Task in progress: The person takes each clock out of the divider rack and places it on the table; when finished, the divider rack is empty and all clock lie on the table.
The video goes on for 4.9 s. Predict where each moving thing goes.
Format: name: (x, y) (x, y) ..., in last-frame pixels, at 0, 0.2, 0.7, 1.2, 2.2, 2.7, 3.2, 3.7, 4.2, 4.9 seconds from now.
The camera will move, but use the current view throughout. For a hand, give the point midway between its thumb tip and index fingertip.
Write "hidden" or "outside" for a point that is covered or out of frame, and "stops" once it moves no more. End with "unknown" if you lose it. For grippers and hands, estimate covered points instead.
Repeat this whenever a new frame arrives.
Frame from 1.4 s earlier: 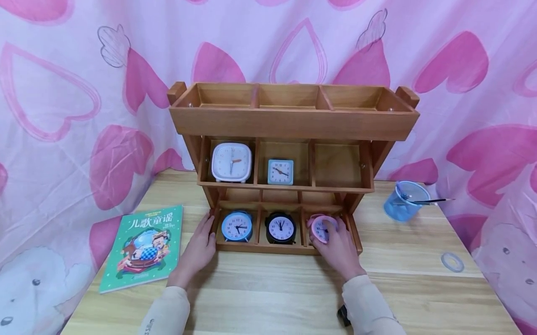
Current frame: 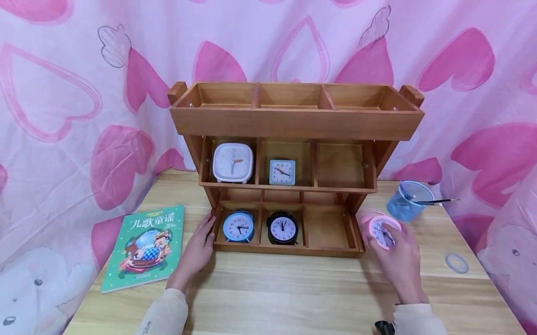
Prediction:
black round alarm clock: (283, 228) (283, 228) (283, 228) (283, 228) (281, 227) (281, 227) (281, 221) (314, 219) (386, 231) (417, 245)
right hand: (380, 233) (383, 235) (377, 241) (376, 235) (277, 230) (273, 230) (275, 225) (308, 222) (384, 230) (418, 241)

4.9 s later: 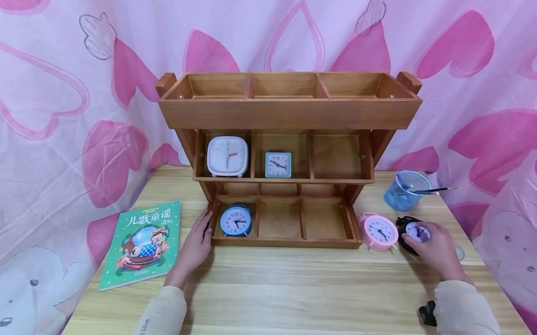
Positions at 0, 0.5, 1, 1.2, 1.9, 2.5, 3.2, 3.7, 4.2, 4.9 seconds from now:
blue round alarm clock: (236, 221) (236, 221) (236, 221) (236, 221) (233, 221) (232, 220) (232, 213) (285, 218) (374, 243) (431, 284)
right hand: (415, 231) (415, 226) (355, 215) (306, 216) (224, 225) (222, 225) (222, 218) (278, 222) (372, 245) (434, 282)

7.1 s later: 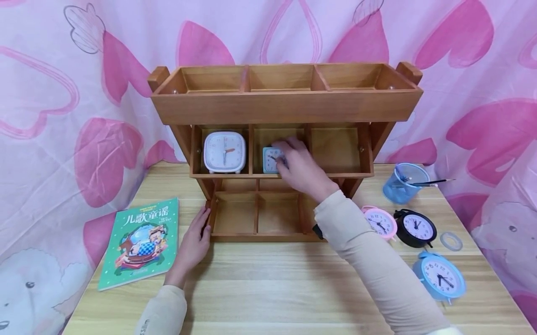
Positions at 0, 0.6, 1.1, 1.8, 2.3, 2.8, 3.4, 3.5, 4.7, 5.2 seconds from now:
small teal square clock: (274, 160) (286, 157) (376, 210) (388, 261) stops
right hand: (274, 153) (291, 148) (385, 200) (395, 252) (393, 250) (378, 226) (269, 159) (257, 151) (224, 140) (228, 140)

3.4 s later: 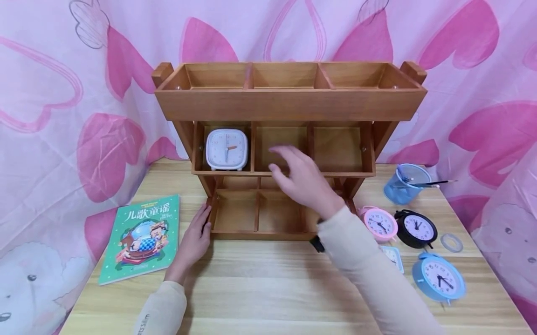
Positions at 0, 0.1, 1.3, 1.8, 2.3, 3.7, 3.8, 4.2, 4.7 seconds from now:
white rounded square clock: (227, 149) (227, 149) (222, 151) (223, 150) (231, 147) (392, 287) (394, 297) (400, 300) (401, 299)
right hand: (271, 157) (259, 148) (227, 137) (230, 138) (241, 127) (408, 271) (408, 279) (414, 284) (419, 285)

